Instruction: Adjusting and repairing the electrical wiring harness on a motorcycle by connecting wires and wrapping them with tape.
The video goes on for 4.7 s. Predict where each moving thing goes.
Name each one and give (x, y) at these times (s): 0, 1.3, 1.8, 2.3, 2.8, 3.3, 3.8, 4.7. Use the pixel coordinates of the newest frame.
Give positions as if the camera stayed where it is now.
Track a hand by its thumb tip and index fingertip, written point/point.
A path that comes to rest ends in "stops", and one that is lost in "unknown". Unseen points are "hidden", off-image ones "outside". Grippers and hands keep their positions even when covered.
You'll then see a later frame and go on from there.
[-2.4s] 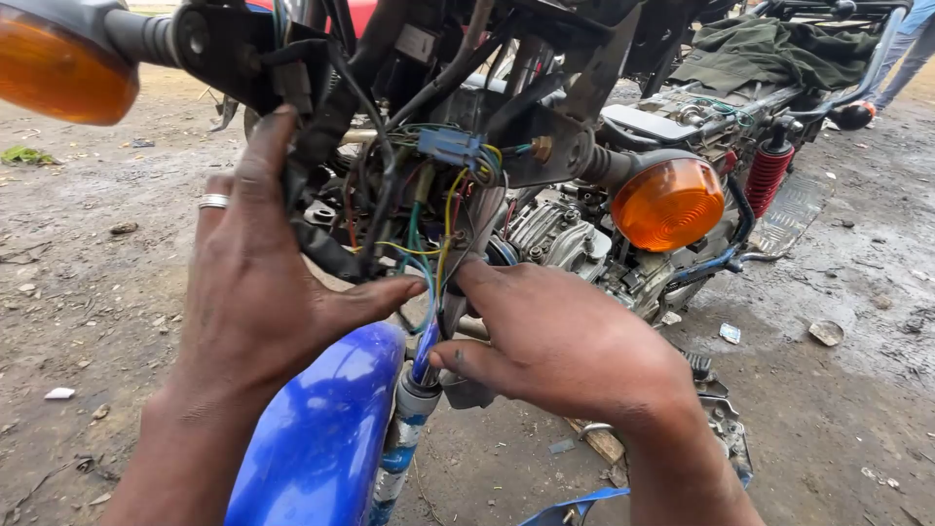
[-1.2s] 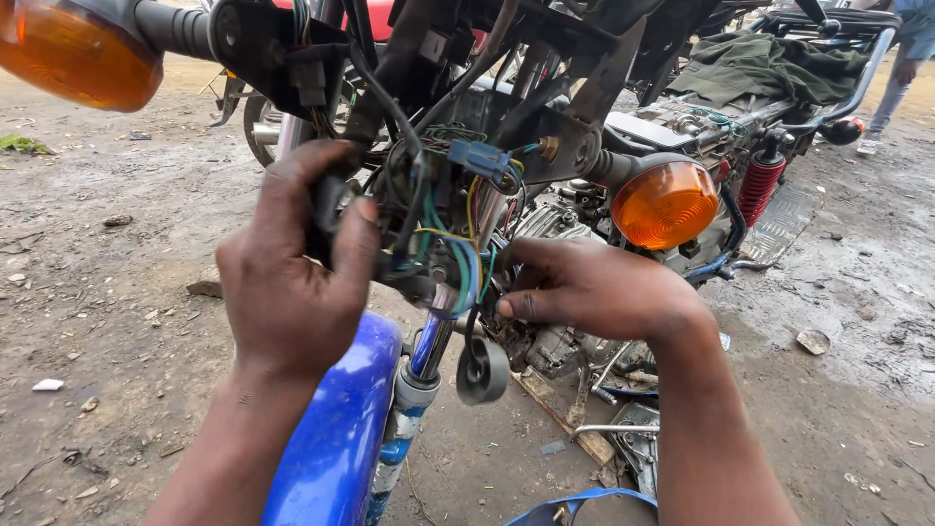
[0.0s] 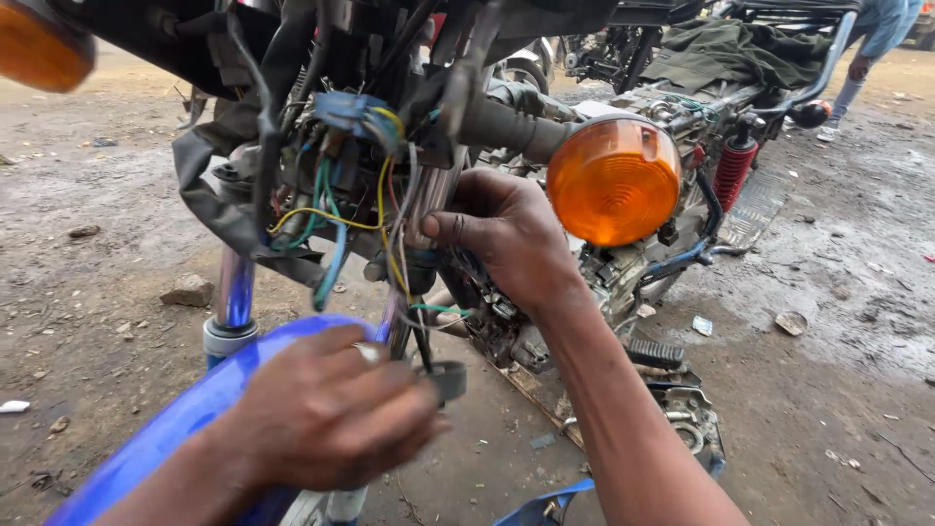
taped wiring harness: (256, 241) (383, 136) (389, 133) (409, 145) (415, 146) (391, 150) (378, 148) (381, 146)
motorcycle front fork assembly with blue fender: (416, 260) (249, 225) stops
left hand: (448, 417)/(425, 399) (140, 306)/(139, 307) (131, 300)/(123, 296) (342, 239)/(337, 228) (368, 140)/(384, 100) (362, 127)/(362, 127) (343, 127)/(351, 128) (360, 148)/(358, 101)
right hand: (421, 228)/(419, 201) (397, 124)/(407, 116) (380, 134)/(389, 145) (435, 127)/(433, 131) (444, 128)/(442, 134) (399, 134)/(393, 151) (387, 127)/(383, 144) (397, 139)/(393, 140)

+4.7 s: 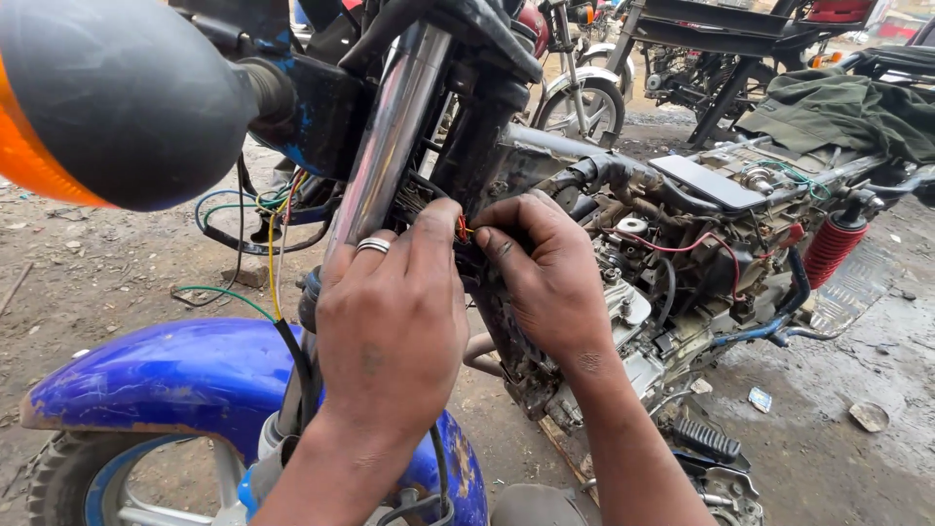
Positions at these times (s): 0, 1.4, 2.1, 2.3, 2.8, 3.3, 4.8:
taped wiring harness: (467, 248) (482, 237) (458, 259) (462, 261) (463, 259) (468, 254) (464, 270)
strip of black electrical tape: hidden hidden (478, 258) (501, 256) (490, 258) (485, 276) (517, 290)
left hand: (446, 250)/(454, 205) (451, 228)/(452, 208) (475, 383)/(475, 354) (455, 353)/(461, 317) (468, 299)/(443, 259) (463, 290)/(438, 252) (467, 301)/(474, 263)
right hand: (483, 232)/(479, 233) (469, 248)/(485, 190) (473, 273)/(479, 225) (531, 251)/(537, 228) (493, 234)/(492, 229) (496, 275)/(489, 210) (493, 242)/(484, 244)

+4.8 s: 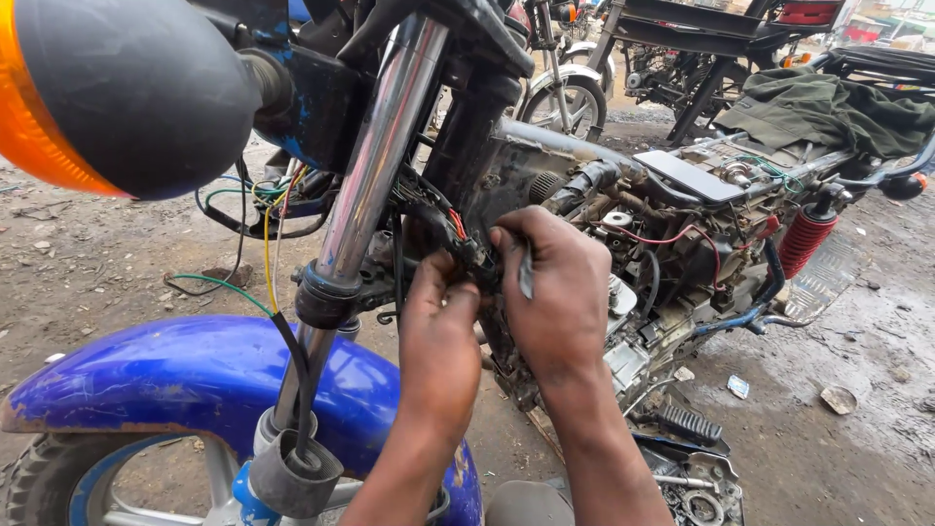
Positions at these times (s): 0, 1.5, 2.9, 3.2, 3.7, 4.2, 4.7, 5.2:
taped wiring harness: (472, 254) (470, 261) (478, 264) (478, 268) (488, 261) (475, 247) (479, 263) (478, 273)
strip of black electrical tape: (524, 272) (482, 329) (483, 293) (488, 348) (546, 314) (497, 244) (501, 291) (500, 326)
left hand: (474, 285)/(480, 248) (471, 381)/(477, 322) (484, 311)/(461, 265) (476, 383)/(458, 333) (490, 286)/(476, 244) (493, 290)/(474, 232) (484, 300)/(453, 254) (507, 387)/(479, 328)
right hand: (502, 227)/(492, 229) (497, 310)/(498, 261) (539, 206)/(537, 206) (509, 324)/(507, 288) (512, 235)/(514, 246) (514, 203)/(510, 214) (583, 216)/(578, 199) (503, 345)/(507, 329)

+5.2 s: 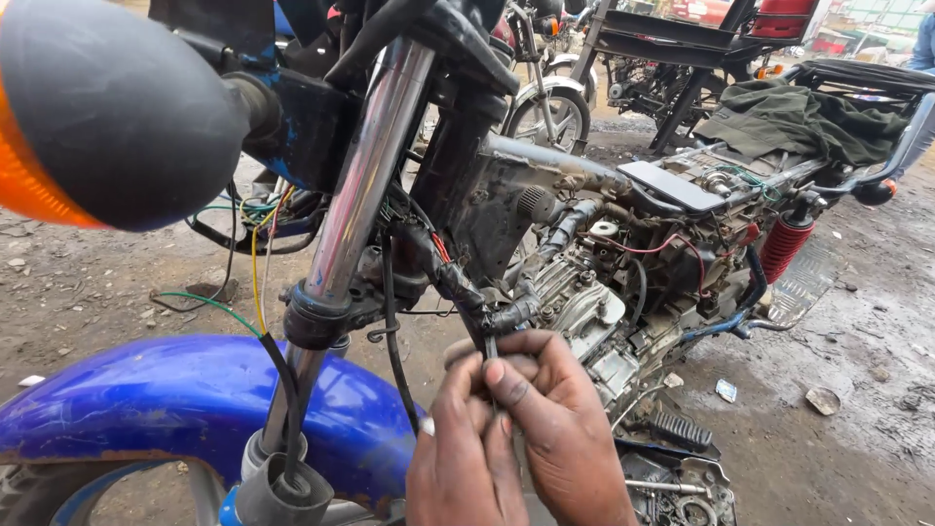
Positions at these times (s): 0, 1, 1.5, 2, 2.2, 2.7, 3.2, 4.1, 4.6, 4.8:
taped wiring harness: (467, 297) (467, 292) (488, 268) (485, 261) (477, 270) (470, 281) (478, 283) (467, 279) (471, 283) (468, 275)
strip of black electrical tape: (491, 351) (500, 289) (523, 270) (523, 268) (555, 260) (481, 291) (481, 283) (481, 266) (490, 298) (484, 291)
left hand: (499, 414)/(470, 353) (503, 299)/(454, 292) (521, 273)/(514, 259) (518, 264)/(506, 256) (499, 270)/(482, 257) (472, 300)/(477, 260) (468, 246)/(419, 244) (483, 275)/(497, 260) (496, 275)/(498, 273) (470, 272)/(477, 265)
right hand: (493, 370)/(497, 353) (517, 269)/(526, 250) (548, 271)/(542, 239) (536, 262)/(555, 244) (578, 262)/(591, 248) (486, 308)/(477, 274) (476, 316)/(485, 278) (485, 310)/(473, 287) (481, 268)/(462, 252) (493, 276)/(505, 278)

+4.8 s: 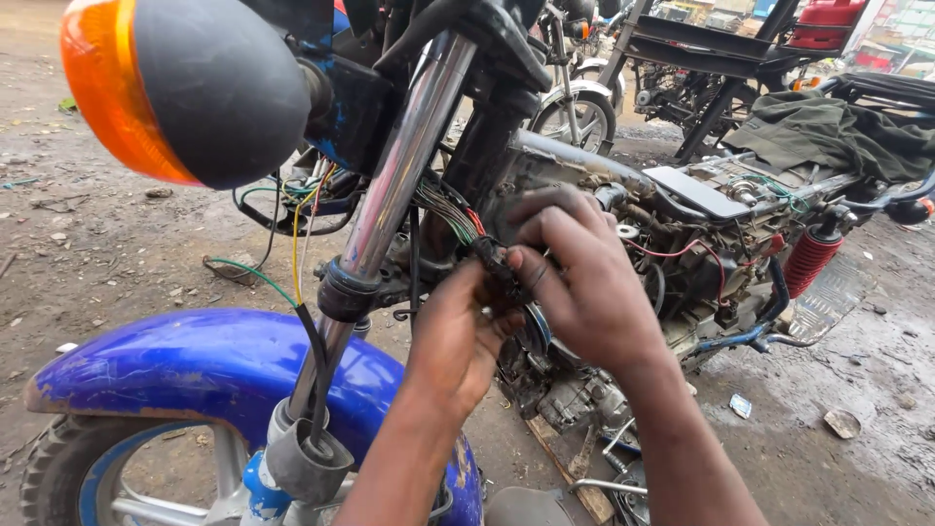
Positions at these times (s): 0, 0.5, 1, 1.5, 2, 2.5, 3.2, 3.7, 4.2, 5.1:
taped wiring harness: (491, 254) (488, 270) (493, 270) (489, 277) (493, 282) (499, 280) (499, 277) (505, 285) stops
strip of black electrical tape: (504, 275) (492, 292) (501, 259) (498, 286) (533, 287) (520, 292) (523, 265) (509, 298) (518, 297) (523, 291)
left hand: (492, 256)/(499, 250) (478, 290)/(471, 269) (502, 254)/(498, 256) (485, 308)/(479, 283) (483, 306)/(474, 288) (480, 283)/(473, 271) (517, 282)/(513, 262) (494, 291)/(497, 275) (485, 298)/(490, 273) (496, 299)/(495, 277)
right hand: (515, 256)/(526, 259) (464, 357)/(465, 334) (511, 267)/(496, 225) (502, 308)/(518, 313) (469, 381)/(507, 398) (522, 305)/(515, 276) (545, 278)/(544, 257) (515, 305)/(539, 326) (528, 357)/(537, 335) (514, 354)/(534, 357)

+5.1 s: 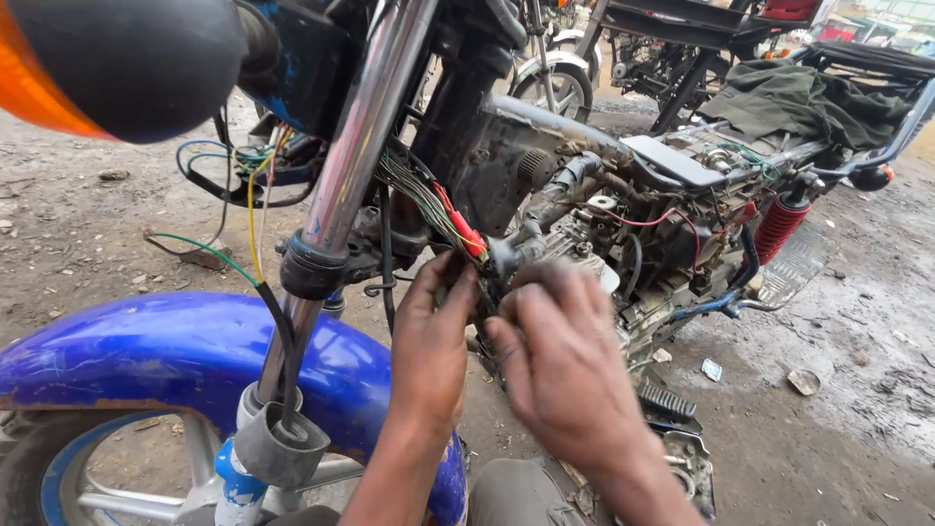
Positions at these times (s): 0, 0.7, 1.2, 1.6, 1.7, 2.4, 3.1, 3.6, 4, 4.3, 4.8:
taped wiring harness: (485, 260) (484, 261) (487, 258) (499, 257) (498, 255) (486, 260) (476, 258) (487, 253) (514, 234) (502, 251) (492, 253)
strip of black electrical tape: (501, 263) (511, 254) (505, 241) (512, 254) (511, 259) (503, 331) (468, 293) (488, 349) (498, 284) (489, 306) (497, 290)
left hand: (473, 273)/(472, 250) (461, 292)/(460, 275) (507, 225)/(506, 219) (496, 256)/(498, 231) (493, 268)/(489, 241) (477, 251)/(465, 237) (475, 286)/(448, 240) (481, 278)/(459, 237) (468, 282)/(480, 276) (454, 261)/(471, 249) (489, 293)/(477, 251)
right hand: (493, 327)/(513, 329) (524, 257)/(521, 226) (516, 248)/(494, 208) (520, 250)/(527, 255) (519, 257)/(527, 264) (515, 374)/(515, 372) (463, 325)/(457, 335) (498, 285)/(490, 216) (514, 278)/(540, 217) (514, 273)/(529, 217) (508, 261)/(511, 242)

